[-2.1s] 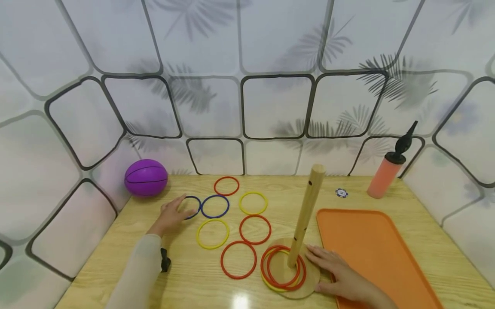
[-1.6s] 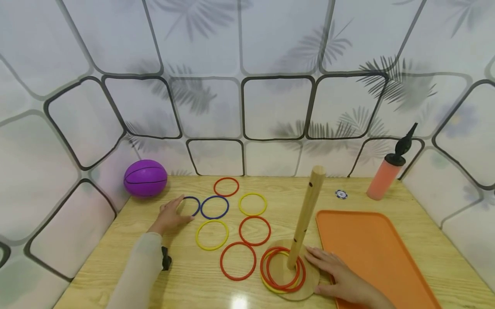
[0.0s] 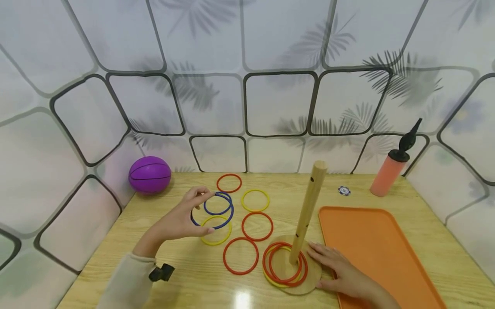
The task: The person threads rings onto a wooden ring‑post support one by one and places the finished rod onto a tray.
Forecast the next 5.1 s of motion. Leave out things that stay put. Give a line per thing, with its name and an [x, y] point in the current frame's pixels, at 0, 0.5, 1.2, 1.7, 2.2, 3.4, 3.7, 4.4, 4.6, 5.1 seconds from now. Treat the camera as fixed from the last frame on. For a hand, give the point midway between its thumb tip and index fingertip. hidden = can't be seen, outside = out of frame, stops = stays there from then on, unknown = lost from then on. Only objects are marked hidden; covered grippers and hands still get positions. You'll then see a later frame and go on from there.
blue plastic ring: [212, 212] [234, 195] [264, 170] [293, 161] [303, 182] [292, 234] [292, 242] [288, 257] [286, 260] [284, 262]
left hand: [215, 210] [235, 192] [265, 165] [290, 160] [300, 177] [291, 228] [291, 236] [287, 251] [287, 254] [282, 257]

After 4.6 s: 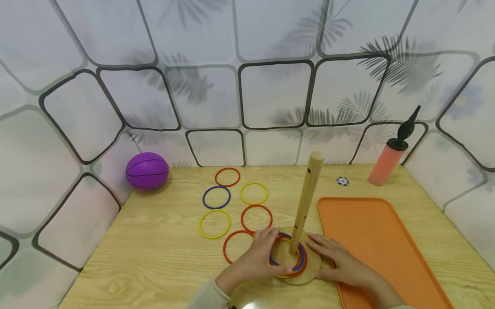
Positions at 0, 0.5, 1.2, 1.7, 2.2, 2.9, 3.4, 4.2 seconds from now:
left hand: [286, 247] [281, 250] [243, 229] [212, 221] [208, 222] [213, 223] [211, 224] [214, 229]

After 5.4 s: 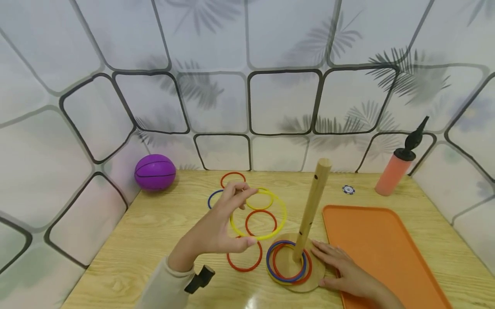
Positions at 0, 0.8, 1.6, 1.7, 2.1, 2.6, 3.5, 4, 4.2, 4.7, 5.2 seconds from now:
yellow plastic ring: [258, 214] [293, 170] [301, 188] [299, 191] [298, 200] [301, 220] [298, 250] [291, 255] [288, 256] stops
left hand: [258, 212] [290, 171] [299, 186] [296, 190] [296, 200] [299, 218] [297, 246] [288, 252] [286, 254] [276, 251] [247, 236]

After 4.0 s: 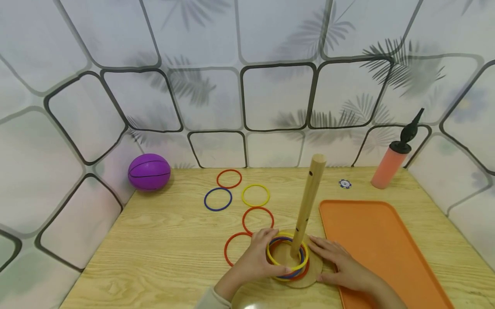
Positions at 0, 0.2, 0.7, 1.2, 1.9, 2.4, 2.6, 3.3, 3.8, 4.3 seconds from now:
red plastic ring: [242, 251] [242, 251] [242, 251] [242, 251] [241, 252] [236, 257] [237, 259] [247, 250] [252, 230] [255, 198]
left hand: [285, 249] [282, 251] [273, 248] [243, 234] [232, 234] [230, 237] [229, 238] [235, 239] [238, 216] [235, 184]

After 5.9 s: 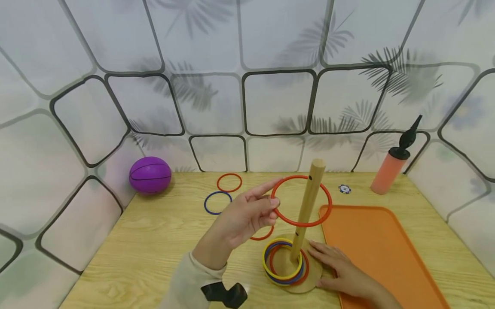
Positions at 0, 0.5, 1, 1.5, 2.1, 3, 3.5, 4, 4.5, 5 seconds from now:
red plastic ring: [302, 201] [291, 229] [290, 243] [283, 251] stops
left hand: [279, 190] [273, 218] [274, 234] [269, 242] [252, 245] [220, 221] [219, 201] [220, 198] [217, 201] [214, 206]

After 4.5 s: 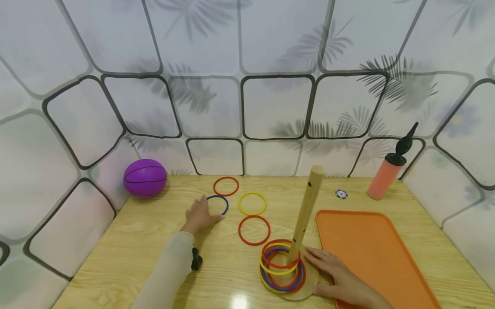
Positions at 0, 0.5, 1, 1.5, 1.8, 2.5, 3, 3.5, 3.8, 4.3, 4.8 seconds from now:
blue plastic ring: [214, 207] [211, 212] [208, 212] [221, 212] [230, 213] [254, 196] [282, 178] [304, 177] [302, 190] [298, 214] [293, 236]
left hand: [214, 205] [211, 209] [209, 208] [223, 208] [233, 211] [257, 194] [284, 174] [303, 173] [302, 186] [297, 210] [293, 232]

